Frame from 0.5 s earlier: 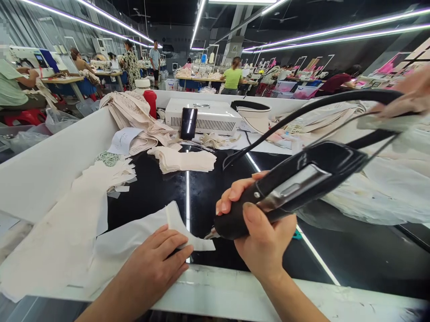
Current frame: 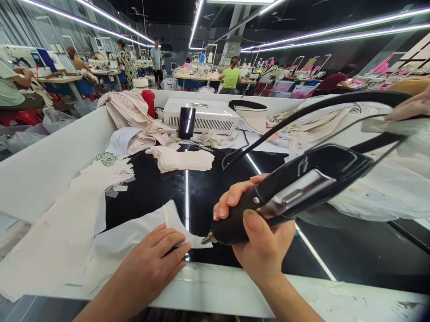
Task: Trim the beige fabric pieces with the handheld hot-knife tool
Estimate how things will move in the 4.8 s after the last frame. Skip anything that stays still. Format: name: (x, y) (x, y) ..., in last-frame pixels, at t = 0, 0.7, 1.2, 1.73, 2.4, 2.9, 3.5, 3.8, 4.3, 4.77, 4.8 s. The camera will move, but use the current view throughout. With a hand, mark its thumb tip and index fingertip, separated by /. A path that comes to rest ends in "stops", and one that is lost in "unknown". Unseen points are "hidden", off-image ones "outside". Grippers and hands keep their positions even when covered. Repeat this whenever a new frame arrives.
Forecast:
black handheld hot-knife tool: (290, 192) (285, 195) (301, 192) (280, 186) (253, 170) (232, 163) (230, 168) (230, 172) (231, 182) (247, 173) (246, 173)
beige fabric piece: (141, 238) (142, 237) (143, 235) (154, 226) (163, 241) (156, 240) (157, 243) (156, 245) stops
left hand: (183, 256)/(191, 246) (187, 256)/(192, 243) (185, 254)/(191, 243) (168, 246)/(178, 236) (179, 226)/(195, 212) (174, 235)/(184, 216) (175, 236)/(184, 217) (175, 236)/(191, 211) (174, 236)/(195, 204) (172, 223)/(176, 214) (170, 223)/(174, 217)
right hand: (238, 202)/(250, 185) (239, 211)/(249, 186) (249, 202)/(260, 184) (233, 191)/(253, 181) (221, 176)/(238, 173) (202, 174)/(219, 171) (203, 174)/(217, 171) (198, 183)/(214, 177) (194, 194)/(211, 181) (207, 183)/(224, 177) (207, 183)/(223, 176)

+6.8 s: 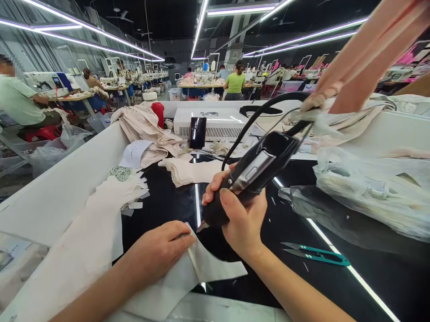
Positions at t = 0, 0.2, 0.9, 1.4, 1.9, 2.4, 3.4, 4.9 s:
black handheld hot-knife tool: (251, 177) (241, 176) (258, 183) (283, 191) (279, 198) (305, 210) (365, 239) (342, 244)
beige fabric piece: (185, 273) (185, 271) (185, 271) (187, 273) (188, 274) (187, 273) (182, 259) (182, 264)
left hand: (186, 244)/(197, 241) (186, 244)/(196, 241) (185, 245)/(196, 241) (189, 248)/(197, 242) (194, 259)/(201, 256) (190, 260)/(199, 258) (205, 281)/(212, 276) (202, 282)/(215, 279)
right hand: (217, 185)/(230, 174) (209, 185)/(223, 175) (214, 194)/(233, 184) (229, 198)/(247, 187) (222, 203)/(240, 189) (238, 212)/(256, 196) (265, 235)/(284, 216) (262, 244)/(268, 216)

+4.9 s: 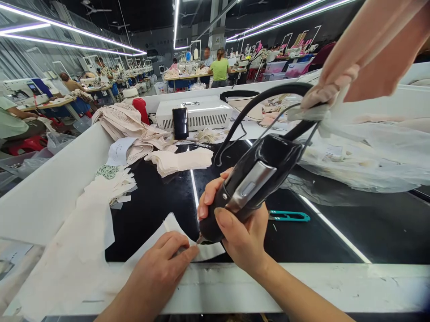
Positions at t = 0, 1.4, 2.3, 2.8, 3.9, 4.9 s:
black handheld hot-knife tool: (250, 186) (347, 136) stops
beige fabric piece: (168, 240) (181, 223) (185, 161) (186, 160) (182, 160) (182, 160)
left hand: (188, 253)/(201, 249) (179, 189)/(183, 195) (170, 157)/(166, 153) (178, 159)/(178, 153) unknown
right hand: (214, 204)/(224, 183) (195, 230)/(184, 215) (203, 150)/(198, 148) (194, 155)/(190, 151) (177, 184)/(172, 179) (163, 212)/(171, 221)

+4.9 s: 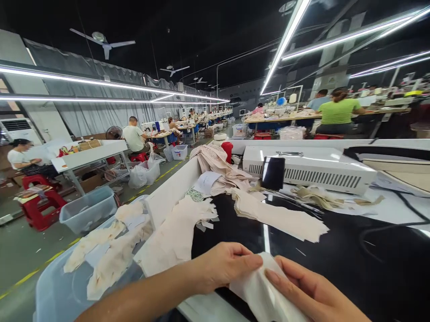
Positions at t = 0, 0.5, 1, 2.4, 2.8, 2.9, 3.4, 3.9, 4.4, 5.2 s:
beige fabric piece: (263, 291) (252, 285) (247, 282) (271, 285) (258, 273) (257, 272) (255, 270) (257, 271) (253, 271) (254, 273)
left hand: (271, 260)/(254, 264) (256, 247)/(244, 263) (259, 244)/(235, 256) (265, 305)/(272, 310) outside outside outside outside outside outside

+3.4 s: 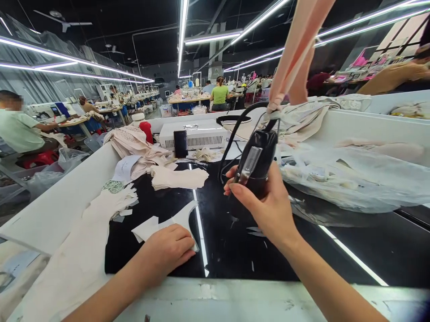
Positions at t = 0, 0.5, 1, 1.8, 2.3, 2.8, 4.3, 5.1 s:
black handheld hot-knife tool: (253, 168) (235, 197) (226, 196) (231, 197) (228, 198) (229, 200) (229, 198) (226, 197)
left hand: (193, 250)/(191, 253) (192, 245)/(195, 251) (192, 246)/(195, 252) (192, 247)/(197, 252) (194, 253)/(198, 252) (190, 245)/(195, 250) (189, 258)/(196, 252) (189, 259)/(196, 254)
right hand: (227, 181)/(241, 170) (206, 208)/(223, 197) (198, 209)/(219, 195) (201, 211)/(221, 195) (201, 211)/(221, 194) (199, 214)/(222, 191) (201, 212)/(222, 197) (199, 207)/(218, 199)

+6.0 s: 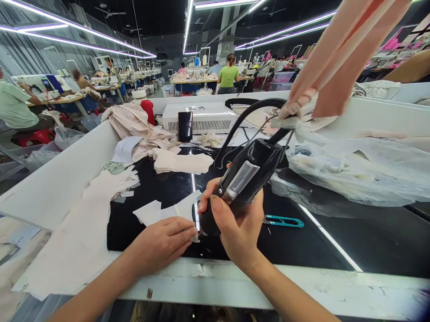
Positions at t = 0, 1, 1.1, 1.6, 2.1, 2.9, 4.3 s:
black handheld hot-knife tool: (242, 183) (247, 158) (243, 155) (236, 157) (240, 158) (246, 158) (238, 156)
beige fabric piece: (170, 213) (172, 237) (171, 236) (168, 236) stops
left hand: (190, 239)/(199, 233) (197, 221)/(205, 217) (199, 220)/(207, 216) (197, 220)/(205, 213) (198, 220)/(203, 212) (196, 220)/(203, 212) (195, 219)/(202, 211)
right hand: (207, 194)/(225, 184) (221, 161)/(238, 156) (218, 161)/(234, 155) (213, 164)/(229, 153) unknown

